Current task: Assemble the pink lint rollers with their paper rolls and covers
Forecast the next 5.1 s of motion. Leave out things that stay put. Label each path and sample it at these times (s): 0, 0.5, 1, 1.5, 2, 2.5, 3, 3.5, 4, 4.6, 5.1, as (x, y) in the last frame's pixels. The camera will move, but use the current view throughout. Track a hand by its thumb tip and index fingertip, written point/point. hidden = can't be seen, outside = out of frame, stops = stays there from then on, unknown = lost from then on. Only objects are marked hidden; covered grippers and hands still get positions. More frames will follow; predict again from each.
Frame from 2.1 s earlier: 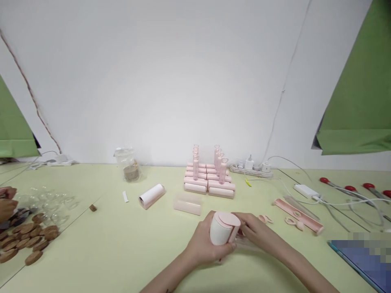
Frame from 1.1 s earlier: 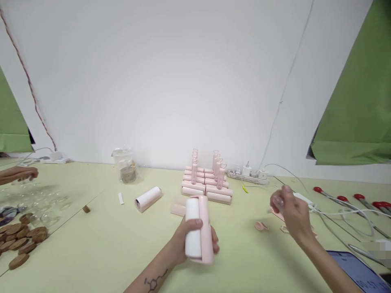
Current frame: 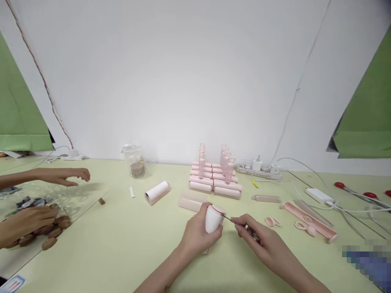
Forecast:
white paper roll: (212, 221) (216, 226) (221, 222) (225, 213) (225, 215) (232, 224) (176, 204) (166, 200) (178, 212) (178, 214) (165, 201)
pink roller frame: (219, 216) (223, 219) (230, 217) (236, 209) (236, 210) (242, 212) (252, 223) (255, 225) stops
translucent pink roller cover: (192, 203) (192, 203) (192, 203) (192, 203) (192, 203) (192, 203) (192, 203) (187, 218) (190, 234) stops
thin metal tool: (235, 222) (236, 229) (232, 218) (237, 210) hidden hidden hidden (190, 213) (195, 201) (194, 201) (198, 197)
round pink end cap: hidden hidden hidden hidden hidden (236, 222) (173, 191) (168, 197) (187, 210) (189, 210) (191, 207)
left hand: (219, 226)/(214, 207) (221, 231)/(220, 214) (228, 222)/(224, 209) (235, 214)/(226, 208) (228, 215)/(224, 207) (231, 226)/(231, 209) (184, 192)/(177, 191) (173, 198)/(171, 191) (183, 216)/(185, 205) (183, 218)/(186, 204) (176, 207)/(173, 193)
right hand: (239, 227)/(234, 227) (237, 229)/(228, 211) (236, 224)/(226, 205) (240, 218)/(231, 201) (238, 216)/(231, 201) (244, 213)/(235, 203) (260, 212)/(263, 209) (191, 217)/(188, 221) (187, 207)/(186, 205) (189, 211)/(189, 209) (192, 208)/(191, 204)

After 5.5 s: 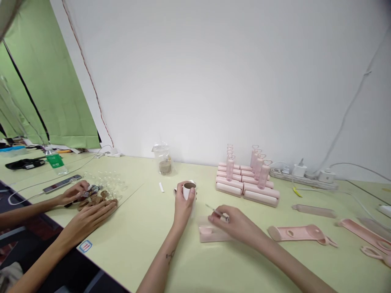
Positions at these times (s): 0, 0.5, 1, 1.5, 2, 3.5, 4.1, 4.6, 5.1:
white paper roll: (189, 194) (227, 203) (229, 213) (222, 219) (192, 203) (185, 196) stops
white paper roll: (261, 198) (261, 198) (261, 198) (261, 198) (261, 198) (261, 198) (226, 256) (221, 248) (219, 241)
pink roller frame: (261, 190) (261, 190) (261, 190) (261, 190) (261, 190) (261, 190) (230, 252) (225, 244) (225, 239)
translucent pink roller cover: (216, 233) (216, 233) (216, 233) (221, 233) (192, 210) (187, 203) stops
translucent pink roller cover: hidden hidden hidden hidden hidden hidden (227, 263) (222, 267) (213, 230)
clear pink tube handle: (263, 177) (263, 177) (263, 177) (263, 177) (263, 177) (264, 176) (249, 225) (265, 242) (270, 250)
pink ring cap: (268, 163) (268, 163) (268, 163) (268, 163) (268, 163) (267, 164) (263, 215) (287, 243) (301, 227)
thin metal tool: (217, 212) (246, 184) (234, 201) (306, 179) hidden hidden hidden (284, 239) hidden
left hand: (193, 188)/(191, 184) (238, 206)/(232, 193) (241, 222)/(237, 200) (236, 229)/(230, 210) (200, 209)/(199, 196) (198, 205)/(201, 205) (246, 230)/(253, 226) (263, 249)/(254, 248) (256, 250)/(253, 250)
right hand: (214, 213)/(216, 220) (245, 181)/(241, 182) (229, 203)/(231, 216) (318, 158)/(305, 165) (284, 200)/(282, 198) (258, 173)/(263, 177) (277, 222)/(278, 228) (279, 238)/(274, 231) (297, 224)/(302, 237)

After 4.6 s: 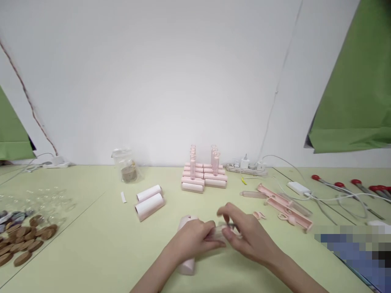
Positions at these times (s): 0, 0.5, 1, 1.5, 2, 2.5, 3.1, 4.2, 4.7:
white paper roll: (185, 248) (184, 242) (207, 231) (207, 228) (206, 217) (209, 240) (198, 235) (197, 217) (201, 215)
pink roller frame: (189, 243) (189, 238) (210, 222) (208, 217) (216, 217) (219, 236) (209, 234) (204, 212) (209, 228)
translucent pink roller cover: (185, 268) (181, 232) (205, 238) (205, 238) (188, 209) (190, 214) stops
clear pink tube handle: (214, 234) (218, 239) (202, 211) (211, 203) (230, 205) (232, 221) (241, 177) (253, 195) (253, 195)
pink ring cap: (229, 230) (241, 212) (249, 196) (251, 203) stops
thin metal tool: (229, 225) hidden hidden hidden (243, 223) (238, 242) hidden (216, 215) (209, 206)
left hand: (217, 239)/(210, 240) (212, 242)/(208, 243) (208, 222)/(199, 198) (203, 229)/(192, 198) (189, 197)/(201, 204) (218, 231)/(217, 225) (201, 216)/(209, 226) (204, 218)/(202, 209) (209, 212)/(203, 208)
right hand: (225, 226)/(222, 220) (239, 209)/(243, 219) (257, 198)/(255, 193) (208, 202)/(211, 203) (231, 204)/(227, 198) (229, 205)/(238, 214) (238, 173)/(236, 174) (215, 216)/(211, 215) (220, 214)/(211, 198)

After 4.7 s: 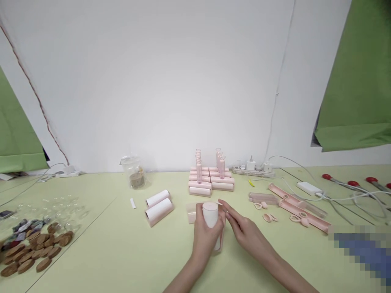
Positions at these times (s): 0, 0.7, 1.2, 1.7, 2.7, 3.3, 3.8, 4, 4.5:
white paper roll: (210, 218) (196, 210) (192, 212) (193, 213) (177, 203) (175, 202) (178, 203) (188, 203) (205, 210)
translucent pink roller cover: (194, 213) (194, 213) (194, 213) (194, 213) (194, 213) (194, 213) (194, 213) (194, 213) (206, 217)
thin metal tool: (218, 209) (209, 197) (201, 196) (203, 198) (202, 193) (205, 253) (207, 204) (220, 199) hidden
round pink end cap: (210, 207) (208, 247) (208, 247) (208, 247) (208, 247) (209, 251) (205, 208) hidden hidden
round pink end cap: hidden hidden (200, 209) (201, 210) (199, 204) (193, 218) (193, 218) hidden hidden
left hand: (219, 214)/(212, 211) (201, 211)/(198, 201) (195, 218)/(195, 207) (194, 218)/(195, 207) (181, 205)/(178, 195) (181, 201)/(175, 192) (182, 205)/(177, 195) (191, 201)/(187, 191) (207, 218)/(206, 206)
right hand: (229, 216)/(219, 201) (203, 202)/(199, 198) (201, 207)/(197, 205) (201, 206)/(203, 207) (198, 201)/(201, 202) (214, 252)/(217, 255) (203, 204)/(212, 210) (214, 200)/(223, 211) (235, 233)/(228, 222)

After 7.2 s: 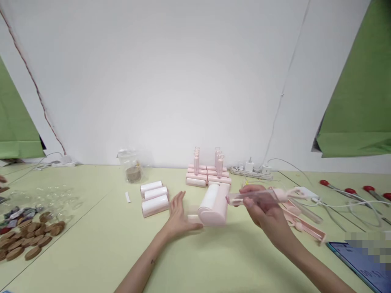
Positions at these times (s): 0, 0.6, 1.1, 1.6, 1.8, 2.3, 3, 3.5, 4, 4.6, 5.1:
white paper roll: (208, 202) (185, 221) (198, 234) (189, 231) (188, 223) (188, 227) (196, 238) (193, 241) (191, 232) (194, 223) (188, 230)
pink roller frame: (220, 204) (194, 219) (208, 235) (199, 237) (197, 227) (197, 232) (207, 242) (207, 243) (200, 234) (195, 237) (204, 228)
translucent pink roller cover: (195, 218) (205, 218) stops
clear pink tube handle: (252, 198) (212, 208) (232, 232) (227, 250) (220, 228) (225, 237) (224, 240) (273, 194) (267, 197) (259, 201) (259, 201)
pink ring cap: (288, 195) (233, 200) (253, 229) (267, 220) (251, 184) (262, 193) (262, 195) hidden hidden hidden hidden
thin metal tool: hidden (246, 212) hidden hidden hidden hidden hidden hidden hidden (207, 216) (222, 220)
left hand: (198, 220)/(187, 194) (194, 213)/(198, 217) (206, 227)/(208, 231) (202, 229)/(205, 237) (198, 219)/(202, 226) (199, 225)/(202, 230) (214, 239)/(214, 232) (201, 237)/(210, 248) (200, 224)/(195, 213) (202, 225)/(197, 215) (191, 213)/(187, 214)
right hand: (244, 197)/(241, 194) (244, 213)/(252, 229) (247, 219)/(244, 219) (258, 199)/(256, 223) (249, 182)/(248, 184) (257, 175)/(264, 181) (215, 259)/(224, 243) (275, 196)/(272, 198) unknown

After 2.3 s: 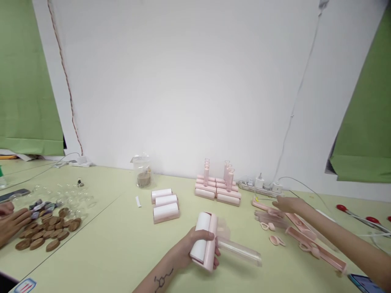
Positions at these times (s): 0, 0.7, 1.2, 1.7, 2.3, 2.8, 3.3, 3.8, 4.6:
white paper roll: (201, 237) (209, 249) (207, 251) (203, 243) (205, 234) (200, 240) (189, 219) (203, 221) (193, 215)
pink roller frame: (211, 242) (222, 253) (221, 254) (214, 245) (208, 247) (218, 240) (236, 269) stops
clear pink tube handle: (239, 251) (238, 255) (288, 213) (282, 215) (273, 218) stops
thin metal tool: hidden hidden hidden hidden (220, 228) (235, 234) (226, 223) (218, 212) (216, 214)
left hand: (213, 236)/(215, 241) (229, 251)/(227, 245) (215, 248)/(223, 261) (213, 235)/(208, 223) (215, 236)/(210, 226) (205, 222)/(200, 223) (197, 223)/(192, 216) (207, 228)/(207, 215) (203, 219)/(196, 209)
right hand: (269, 192)/(277, 199) (228, 274)/(237, 258) (290, 215)/(286, 217) unknown

